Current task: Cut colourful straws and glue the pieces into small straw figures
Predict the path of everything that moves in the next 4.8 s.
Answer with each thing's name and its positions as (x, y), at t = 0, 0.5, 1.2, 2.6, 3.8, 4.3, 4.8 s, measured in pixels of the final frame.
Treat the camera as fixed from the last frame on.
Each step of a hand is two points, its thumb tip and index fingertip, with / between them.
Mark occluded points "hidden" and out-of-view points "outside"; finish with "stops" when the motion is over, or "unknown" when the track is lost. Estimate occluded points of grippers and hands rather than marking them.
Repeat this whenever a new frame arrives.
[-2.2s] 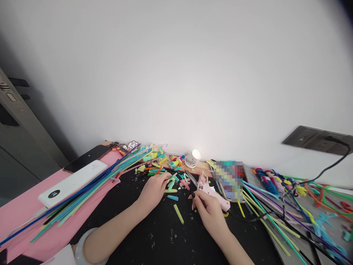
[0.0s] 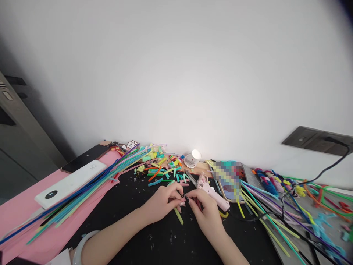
pink hot glue gun: (212, 193) (212, 193) (212, 193) (212, 193) (207, 183) (198, 190) (197, 190)
short pink straw piece: (184, 199) (186, 198) (187, 195) (183, 192) (172, 176) (175, 178) (175, 178)
left hand: (184, 200)/(183, 197) (185, 199)/(184, 207) (183, 194)/(183, 200) (180, 192)/(182, 198) (170, 179)/(170, 188) stops
right hand: (191, 198)/(187, 198) (190, 197)/(190, 203) (191, 199)/(191, 206) (193, 198)/(189, 203) (203, 191)/(200, 185) (197, 198)/(192, 193) (196, 198)/(191, 190)

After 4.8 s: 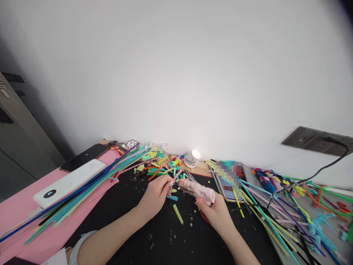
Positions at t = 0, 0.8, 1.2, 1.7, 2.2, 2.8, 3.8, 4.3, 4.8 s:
right hand: (196, 198)/(191, 189) (198, 196)/(193, 190) (198, 196)/(193, 187) (198, 195)/(193, 188) (198, 194)/(195, 191) (199, 194)/(197, 195) (198, 197)/(193, 191) (198, 197)/(193, 190) (197, 195)/(193, 187)

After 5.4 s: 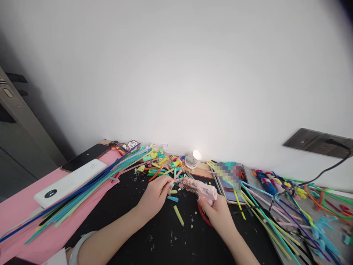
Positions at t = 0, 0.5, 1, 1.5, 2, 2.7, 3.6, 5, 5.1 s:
short pink straw piece: (176, 177) (176, 177) (176, 176) (175, 176) (179, 182) (186, 198) (186, 199) stops
left hand: (170, 182)/(173, 189) (170, 181)/(172, 189) (170, 181)/(173, 188) (170, 180)/(172, 188) (173, 185)/(175, 193) (180, 196)/(180, 206) (181, 200)/(183, 202) stops
right hand: (199, 196)/(194, 191) (199, 195)/(197, 196) (200, 195)/(200, 199) (209, 193)/(207, 188) (206, 196)/(206, 183) (193, 199)/(188, 193) (193, 199)/(189, 199) stops

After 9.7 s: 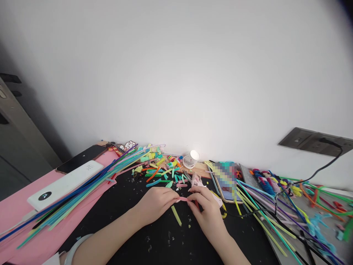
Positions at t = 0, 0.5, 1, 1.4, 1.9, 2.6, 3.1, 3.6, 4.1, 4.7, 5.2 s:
left hand: (177, 199)/(180, 200) (179, 203)/(181, 205) (179, 203)/(180, 205) (178, 202)/(181, 205) (177, 201)/(180, 204) (178, 201)/(179, 204) (177, 200)/(179, 201) (177, 199)/(180, 203) (175, 195)/(178, 199) (174, 194)/(179, 196) (171, 198)/(170, 199)
right hand: (191, 200)/(188, 202) (188, 203)/(186, 204) (188, 203)/(184, 205) (188, 203)/(185, 204) (189, 202)/(187, 205) (190, 202)/(187, 204) (190, 201)/(188, 204) (191, 201)/(189, 204) (192, 201)/(187, 196) (196, 198)/(190, 191) (197, 197)/(190, 191)

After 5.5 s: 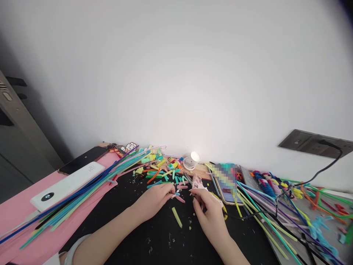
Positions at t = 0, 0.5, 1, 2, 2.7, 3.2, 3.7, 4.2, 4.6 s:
short blue straw piece: (176, 194) (183, 206) (181, 205) (181, 197) (181, 196) (184, 199) (184, 209) (185, 205) (185, 208)
left hand: (173, 193)/(174, 197) (178, 205)/(182, 207) (180, 202)/(181, 212) (178, 195)/(179, 204) (180, 194)/(177, 202) (182, 200)/(177, 206) (182, 208)/(180, 215) (180, 203)/(182, 208) (181, 205)/(179, 214)
right hand: (196, 199)/(191, 193) (188, 208)/(183, 209) (188, 206)/(185, 210) (189, 207)/(185, 212) (188, 206)/(183, 211) (189, 205)/(186, 205) (187, 203)/(187, 212) (192, 201)/(191, 209) (191, 201)/(191, 211)

